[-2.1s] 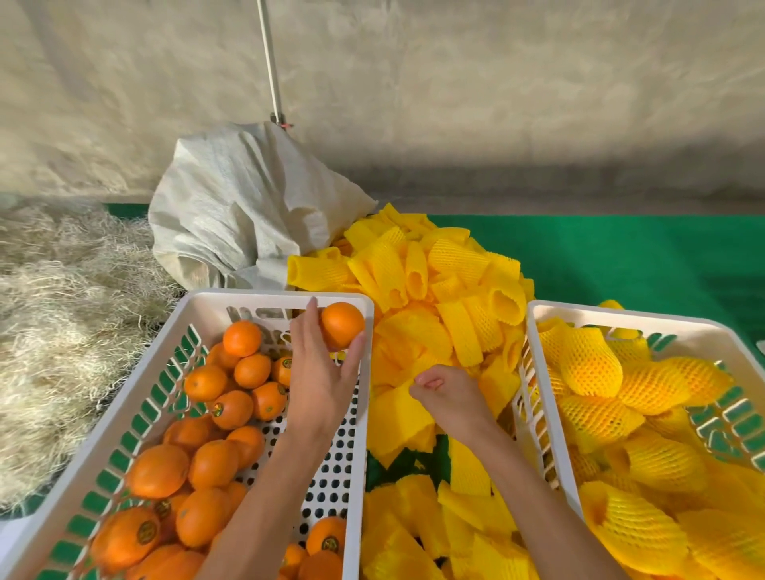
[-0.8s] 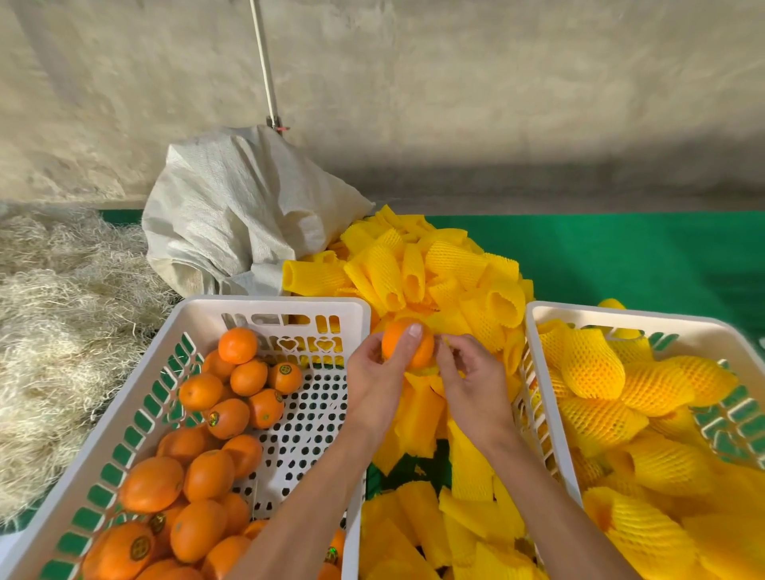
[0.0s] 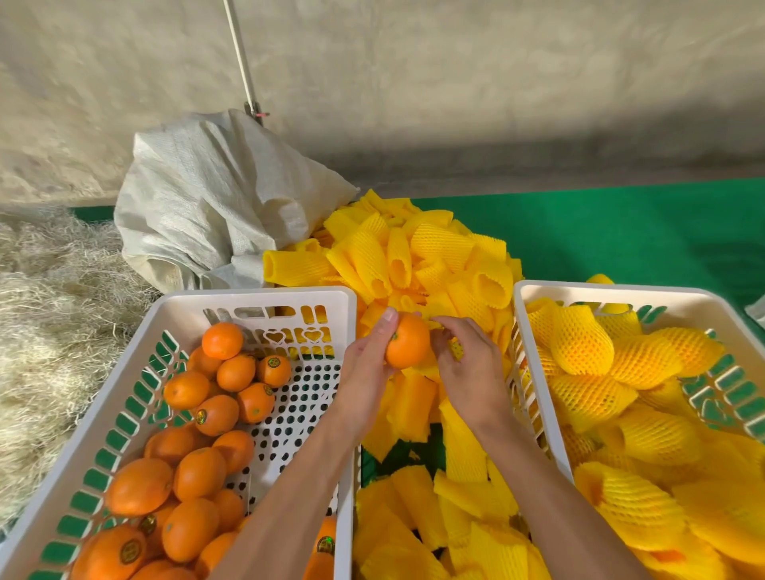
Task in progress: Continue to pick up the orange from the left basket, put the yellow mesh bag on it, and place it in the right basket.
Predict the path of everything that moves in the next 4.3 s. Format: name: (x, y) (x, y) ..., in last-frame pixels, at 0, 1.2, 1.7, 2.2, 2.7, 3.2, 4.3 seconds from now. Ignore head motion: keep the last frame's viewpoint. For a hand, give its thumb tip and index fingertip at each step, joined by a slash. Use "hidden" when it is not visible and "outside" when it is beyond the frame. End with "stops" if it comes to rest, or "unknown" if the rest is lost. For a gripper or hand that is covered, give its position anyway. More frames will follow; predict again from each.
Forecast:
orange: (406, 341) (395, 334) (441, 328) hidden hidden hidden hidden
yellow foam mesh sleeve: (435, 353) (397, 321) (441, 325) (683, 469) stops
yellow foam mesh sleeve: hidden hidden hidden hidden (445, 386) (427, 332) (418, 352)
left hand: (395, 309)/(417, 308) (417, 337)/(360, 299) (429, 356)/(408, 300) (425, 346)/(421, 322) (418, 352)/(421, 340) (444, 350)/(432, 337) (268, 404)/(271, 375)
right hand: (436, 332)/(432, 315) (420, 337)/(421, 324) (431, 324)/(433, 311) (484, 306)/(496, 306) (446, 401)/(438, 387) (457, 314)/(438, 326) (420, 346)/(418, 328)

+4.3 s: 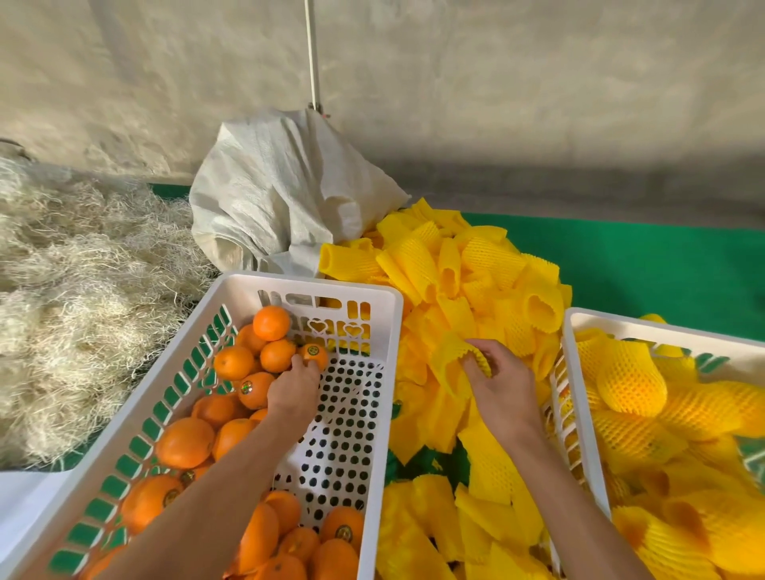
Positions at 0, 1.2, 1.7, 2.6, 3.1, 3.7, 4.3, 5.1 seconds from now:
orange: (287, 392) (467, 370) (455, 370) (485, 354) hidden hidden hidden hidden
yellow foam mesh sleeve: (458, 362) (458, 401) (467, 342) (479, 347) outside stops
orange: (271, 323) (271, 323) (271, 323) (271, 323) (304, 362) (337, 401) (399, 330) (459, 350)
yellow foam mesh sleeve: hidden hidden hidden hidden hidden (476, 430) (478, 352) (474, 385)
left hand: (305, 388)/(310, 361) (458, 359)/(467, 352) (473, 370)/(448, 345) (446, 371)/(466, 332) (379, 340)/(388, 327) (332, 423)/(336, 385) (423, 342)/(380, 303) (457, 345)/(457, 334)
right hand: (464, 355)/(463, 338) (472, 377)/(479, 369) (485, 343)/(476, 348) (480, 338)/(457, 352) (526, 333)/(539, 337) (480, 436)/(484, 441) (468, 360)/(487, 360) (482, 371)/(475, 359)

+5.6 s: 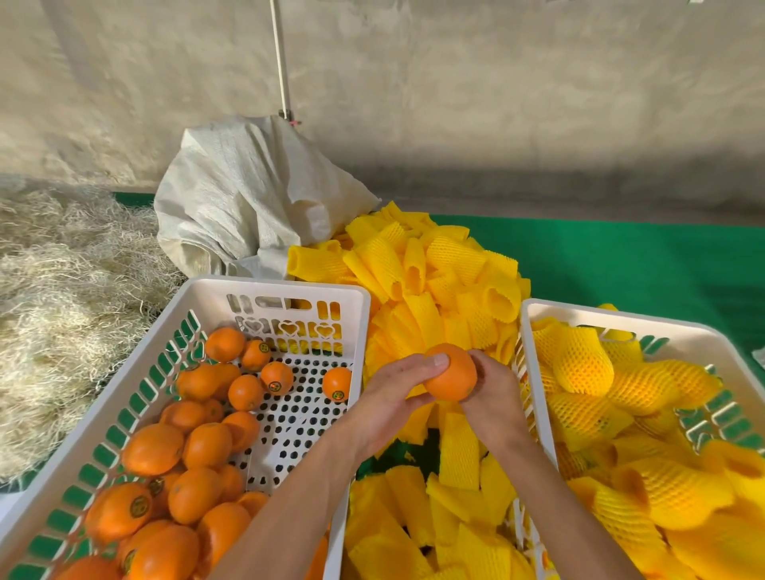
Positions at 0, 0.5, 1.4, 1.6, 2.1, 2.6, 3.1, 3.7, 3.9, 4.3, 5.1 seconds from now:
orange: (451, 372) (430, 358) (418, 360) (422, 362) (420, 348) (425, 360) (433, 368) (448, 365) (506, 345) (677, 434) hidden
yellow foam mesh sleeve: (445, 404) (442, 380) (425, 330) (428, 333) (426, 331) (429, 343) (433, 351) (449, 363) (512, 343) (688, 427) (688, 427)
left hand: (451, 356)/(454, 354) (432, 340)/(425, 354) (422, 348)/(417, 367) (420, 350)/(424, 363) (444, 360)/(398, 345) (444, 376)/(419, 328) (451, 371)/(421, 345) (427, 385)/(421, 331) (451, 373)/(441, 335) (435, 367)/(439, 355) (416, 350)/(423, 344)
right hand: (439, 380)/(443, 368) (447, 360)/(449, 352) (442, 367)/(455, 345) (446, 369)/(450, 348) (445, 368)/(460, 387) (440, 362)/(452, 340) (463, 350)/(459, 351) (442, 350)/(428, 358) (513, 328)/(485, 331) (490, 345)/(497, 344) (473, 320)/(507, 305)

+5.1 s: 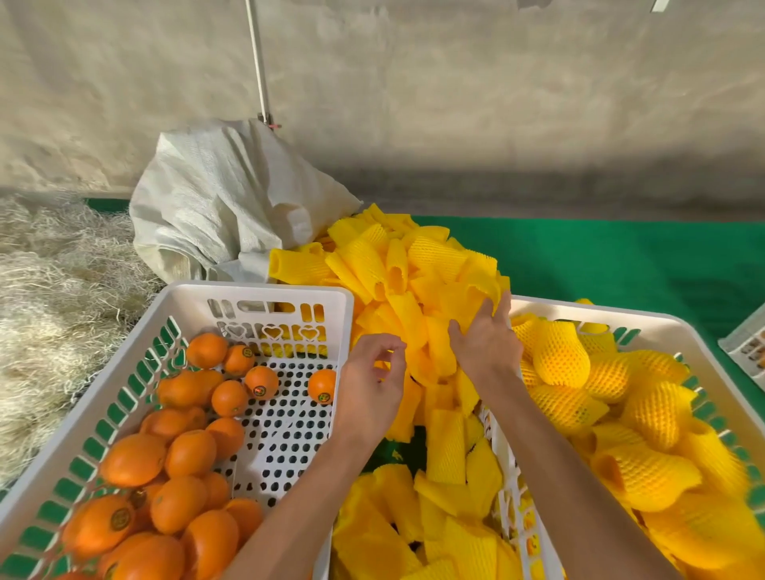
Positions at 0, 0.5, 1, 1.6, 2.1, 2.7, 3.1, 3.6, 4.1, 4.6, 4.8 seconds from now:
orange: (323, 386) (322, 377) (318, 353) (426, 344) (410, 343) (408, 348) (395, 348) (407, 338) (415, 348) (489, 375) (522, 387)
yellow foam mesh sleeve: (469, 309) (414, 320) (417, 337) (438, 372) (429, 367) (431, 340) (420, 344) (407, 335) (425, 344) (555, 313) (624, 416)
left hand: (400, 348)/(406, 342) (324, 363)/(320, 350) (336, 356)/(324, 343) (423, 333)/(428, 327) (408, 334)/(415, 324) (411, 329)/(410, 333) (412, 342)/(403, 353) (408, 341)/(404, 320) (423, 351)/(402, 319) (415, 347)/(421, 336) (409, 350)/(416, 345)
right hand: (455, 318)/(488, 301) (428, 340)/(425, 332) (420, 347)/(439, 335) (433, 353)/(446, 330) (419, 353)/(423, 343) (431, 343)/(425, 333) (416, 344)/(422, 333) (438, 323)/(438, 318) (445, 322)/(419, 329) (562, 322)/(504, 317) (478, 328)/(469, 329)

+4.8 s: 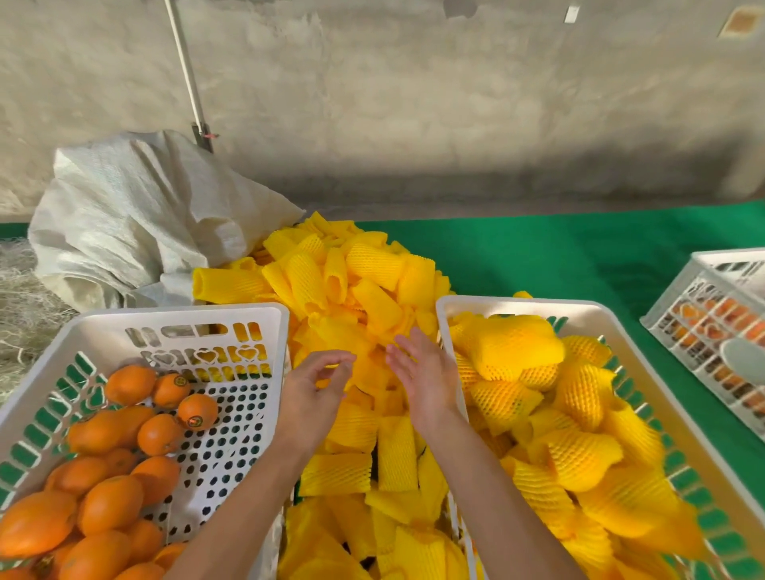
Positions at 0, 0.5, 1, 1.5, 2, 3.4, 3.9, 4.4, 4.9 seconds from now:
orange: (457, 386) (540, 408) stops
orange: (159, 435) (159, 435) (159, 435) (159, 435) (144, 441) (358, 374) (338, 372) (348, 362) hidden
yellow foam mesh sleeve: hidden (349, 433) (349, 426) (336, 363) (331, 383) (363, 405) (354, 360) (347, 359) (477, 411)
left hand: (345, 361)/(352, 356) (327, 485)/(333, 444) (357, 466)/(344, 443) (347, 361)/(328, 340) (207, 412)/(195, 390) (356, 358)/(370, 366) (361, 368)/(348, 379) (347, 373)/(348, 355) (359, 367)/(363, 346)
right hand: (413, 332)/(406, 333) (377, 431)/(378, 437) (353, 437)/(346, 416) (350, 381)/(343, 361) (353, 373)/(343, 355) (360, 373)/(365, 375) (362, 359)/(359, 338) (345, 343)/(338, 374) (442, 316)/(425, 318)

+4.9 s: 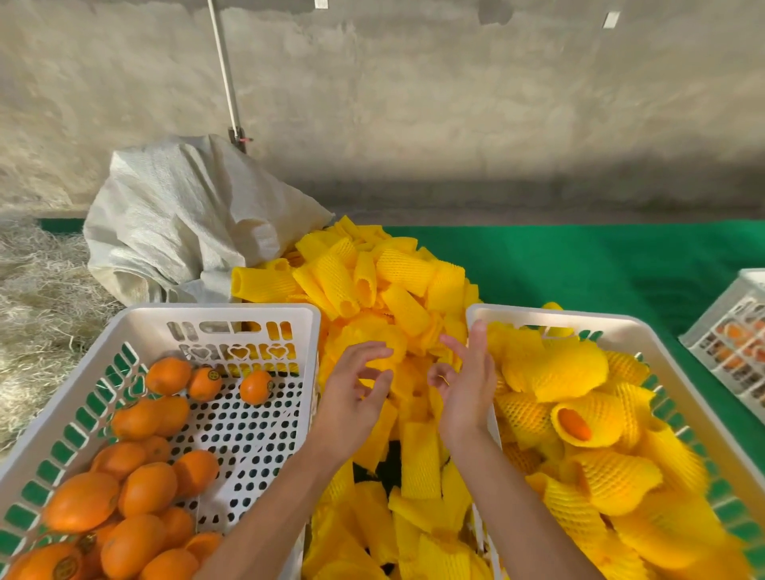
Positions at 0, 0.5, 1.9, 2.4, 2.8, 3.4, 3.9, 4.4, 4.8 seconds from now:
orange: (195, 472) (195, 472) (186, 492) (274, 346) (317, 347) (356, 363) (353, 361) (356, 377) (379, 358)
yellow foam mesh sleeve: hidden (372, 367) (375, 362) (364, 351) (378, 350) (372, 353) (357, 363) (373, 385) (374, 367)
left hand: (389, 372)/(394, 350) (323, 367)/(324, 353) (233, 465)/(221, 450) (283, 330)/(267, 319) (322, 335)/(313, 313) (355, 358)/(355, 327) (328, 344)/(340, 343) (340, 346)/(366, 352) (344, 344)/(366, 340)
right hand: (476, 325)/(458, 326) (373, 383)/(387, 354) (380, 361)/(382, 353) (397, 357)/(382, 342) (388, 361)/(375, 346) (347, 379)/(373, 345) (389, 341)/(394, 335) (393, 342)/(386, 348) (400, 346)/(387, 353)

